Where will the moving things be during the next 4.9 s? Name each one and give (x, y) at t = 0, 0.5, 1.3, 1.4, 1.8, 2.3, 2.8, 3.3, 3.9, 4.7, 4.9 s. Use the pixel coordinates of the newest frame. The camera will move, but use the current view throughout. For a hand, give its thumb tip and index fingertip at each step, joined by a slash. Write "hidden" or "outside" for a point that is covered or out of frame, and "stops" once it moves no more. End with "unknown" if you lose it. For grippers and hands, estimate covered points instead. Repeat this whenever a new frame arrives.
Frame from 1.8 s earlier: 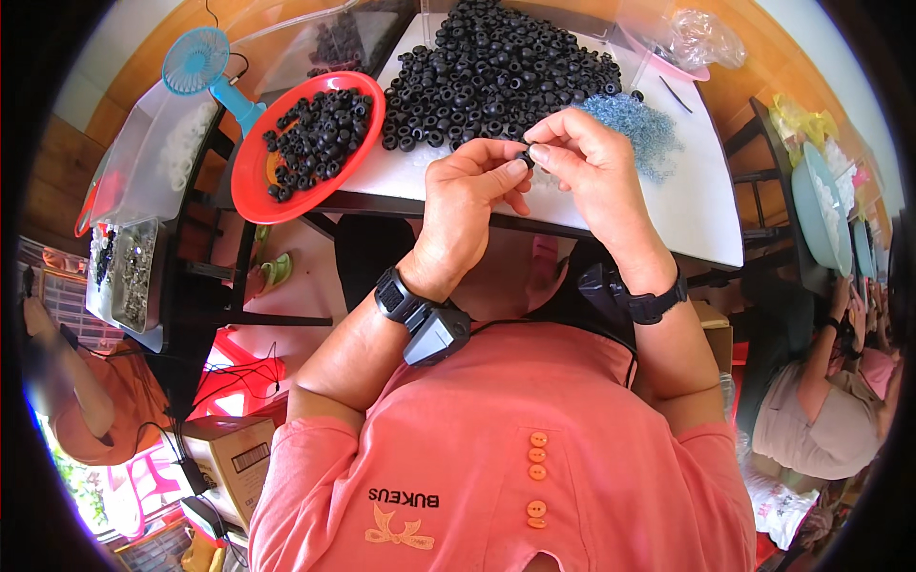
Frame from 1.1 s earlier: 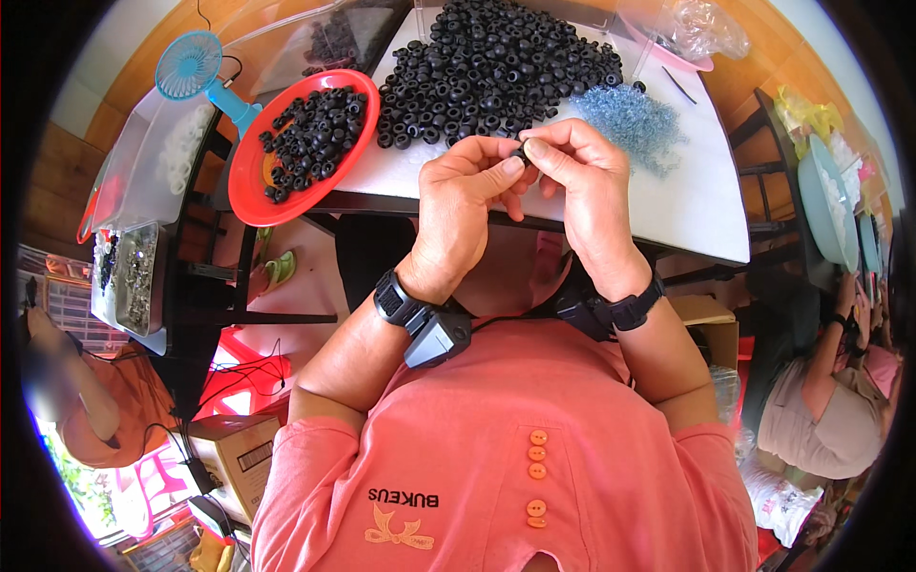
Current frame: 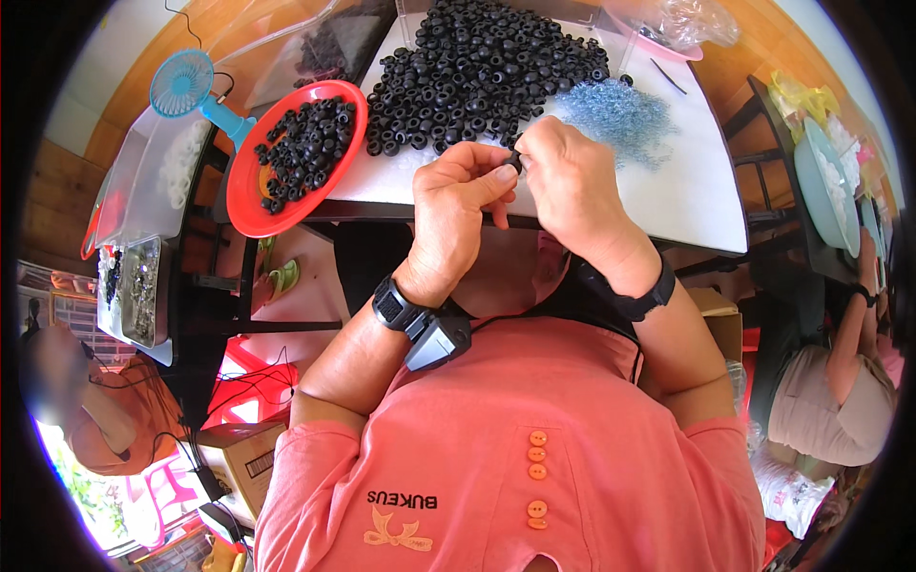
round black plastic bead: (514, 162) (517, 173) (519, 176) (518, 176) (523, 172) (532, 181) hidden hidden hidden hidden hidden
left hand: (511, 166)/(512, 161) (512, 174)/(515, 169) (514, 174)/(517, 169) (512, 174)/(515, 169) (513, 166)/(518, 167) (525, 175)/(529, 190) (477, 162)/(479, 176) (430, 111)/(423, 94) unknown
right hand: (523, 164)/(532, 157) (529, 161)/(540, 160) (532, 172)/(544, 167) (531, 176)/(541, 170) (510, 185)/(535, 170) (518, 194)/(545, 173) (533, 194)/(553, 170) (625, 156)/(635, 154) (306, 329)/(300, 342) (299, 403)/(310, 406) (293, 410)/(305, 411)

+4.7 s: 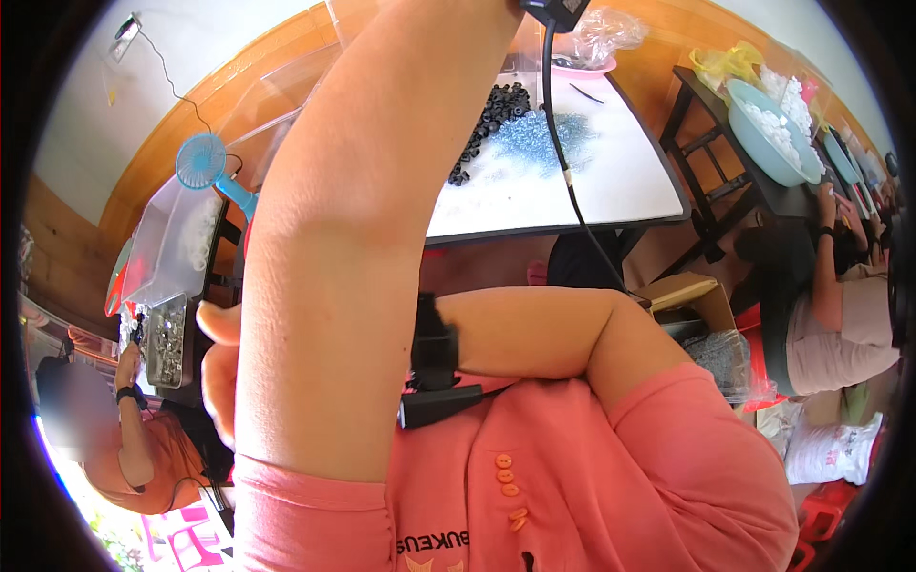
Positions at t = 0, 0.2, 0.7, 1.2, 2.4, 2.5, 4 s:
left hand: outside outside outside outside (441, 188)/(442, 184) (445, 188)/(446, 183) (470, 192)/(478, 194)
right hand: (309, 391)/(319, 399) (304, 399)/(315, 405) (324, 424)/(341, 423) (345, 437)/(365, 427) outside outside (482, 194)/(479, 182)

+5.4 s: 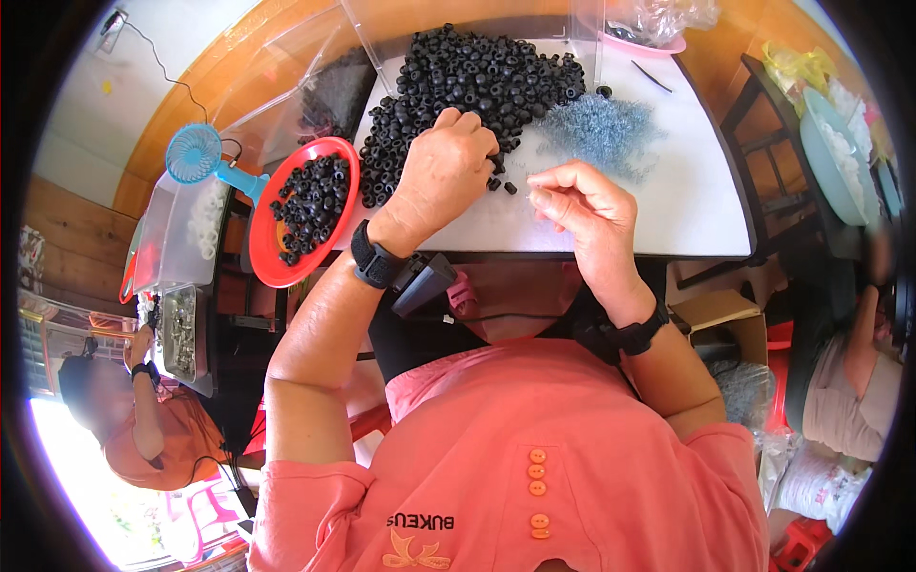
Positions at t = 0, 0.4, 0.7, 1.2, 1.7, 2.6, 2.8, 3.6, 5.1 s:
round black plastic bead: hidden hidden hidden (504, 208) (510, 219) (476, 215) (475, 209) (477, 209) (495, 196)
left hand: (486, 157)/(487, 150) (503, 154)/(493, 152) (502, 154)/(495, 147) (508, 215)/(503, 202) (508, 221)/(510, 205) (469, 220)/(475, 208) (466, 212)/(472, 201) (467, 214)/(479, 198) (487, 197)/(496, 187)
right hand: (534, 197)/(535, 187) (535, 199)/(533, 187) (539, 197)/(537, 187) (528, 208)/(528, 200) (517, 209)/(522, 206) (548, 206)/(544, 200) (535, 187)/(537, 184) (529, 196)/(525, 192) (506, 185)/(512, 179)

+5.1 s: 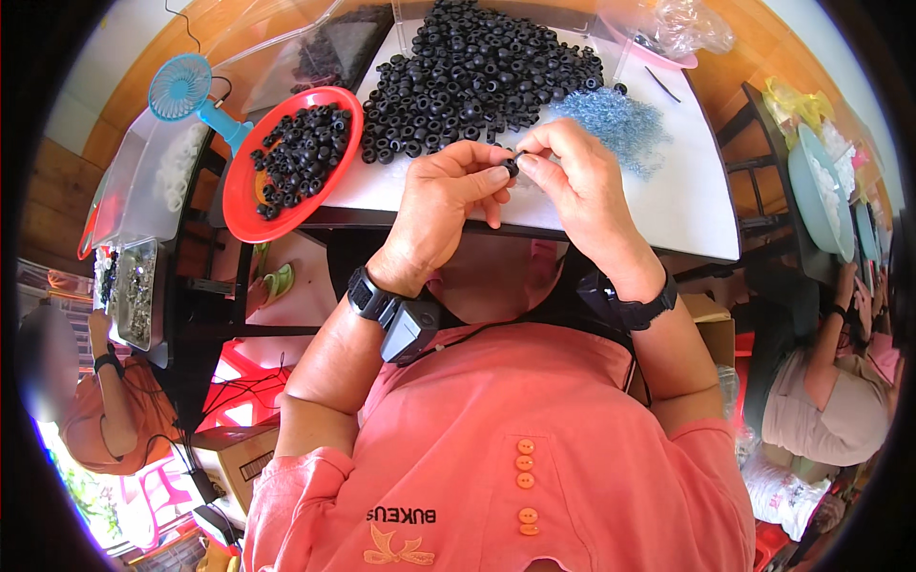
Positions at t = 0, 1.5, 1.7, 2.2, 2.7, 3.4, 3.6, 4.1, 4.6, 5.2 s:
round black plastic bead: (510, 167) (507, 171) (508, 170) (505, 173) (506, 177) (514, 177) (520, 177) (515, 184) (522, 194) hidden
left hand: (500, 168)/(509, 160) (502, 170)/(506, 164) (498, 168)/(504, 163) (498, 171)/(501, 165) (501, 174)/(502, 170) (503, 171)/(509, 167) (511, 176)/(516, 184) (510, 187)/(512, 197) (510, 194)/(511, 196) (503, 205)/(521, 197)
right hand: (524, 158)/(533, 153) (521, 168)/(526, 168) (520, 166)/(523, 166) (521, 166)/(520, 162) (511, 173)/(525, 169) (508, 188)/(526, 174) (519, 189)/(537, 175) (506, 199)/(525, 180) (515, 206)/(534, 184) (522, 205)/(531, 190)

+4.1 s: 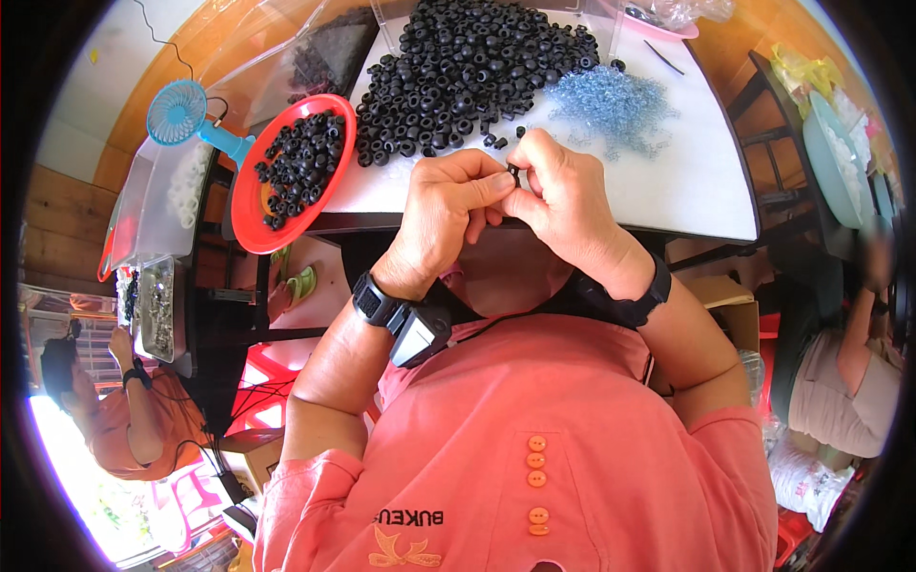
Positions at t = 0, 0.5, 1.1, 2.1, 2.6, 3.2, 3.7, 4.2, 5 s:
round black plastic bead: (512, 174) (522, 184) hidden (537, 178) hidden hidden hidden hidden hidden
left hand: (507, 177)/(512, 188) (508, 185)/(511, 187) (503, 197)/(520, 186) (527, 185)/(528, 178) (524, 186)/(522, 182) (531, 187)/(523, 181) (290, 140)/(283, 126) (502, 143)/(504, 136) (507, 142)/(517, 129)
right hand: (505, 190)/(521, 169) (516, 197)/(532, 172) (524, 194)/(532, 178) (552, 176)/(545, 177) (547, 173)/(546, 174) (550, 176)/(545, 174) (595, 142)/(591, 141) (583, 160)/(583, 156) (575, 164)/(579, 158)

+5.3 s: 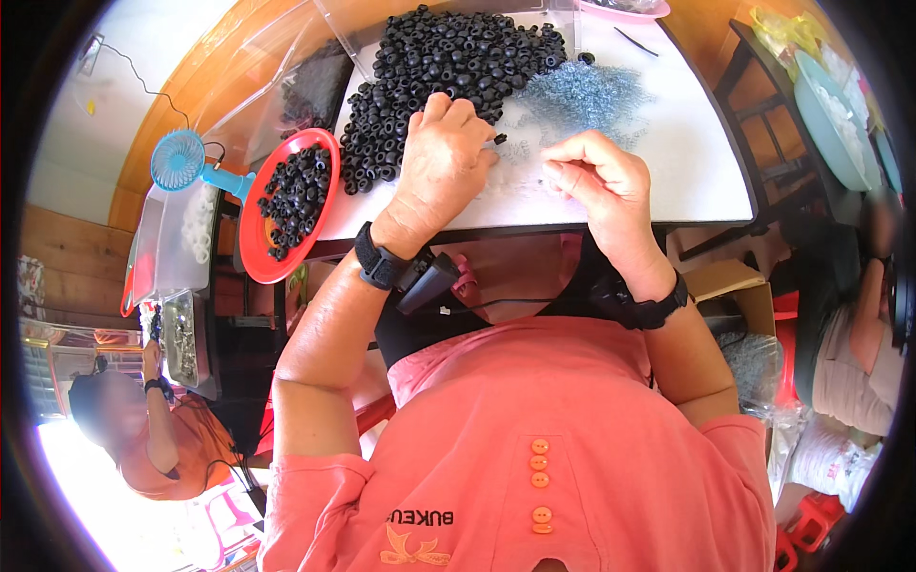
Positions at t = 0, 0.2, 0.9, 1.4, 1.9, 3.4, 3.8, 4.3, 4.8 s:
tiny clear plastic ring: hidden hidden hidden (514, 211) (488, 197) (495, 187) (497, 184) hidden hidden
left hand: (487, 156)/(491, 138) (489, 156)/(497, 142) (495, 147)/(494, 141) (507, 217)/(511, 219) (469, 196)/(476, 205) (467, 189)/(487, 182) (485, 204)/(491, 178) (497, 211)/(498, 192) (476, 197)/(479, 188)
right hand: (548, 166)/(551, 162) (548, 167)/(551, 163) (549, 169)/(552, 164) (523, 211)/(522, 199) (492, 206)/(500, 198) (504, 190)/(513, 183) (504, 189)/(509, 181) (508, 195)/(519, 184) (521, 154)/(522, 148)

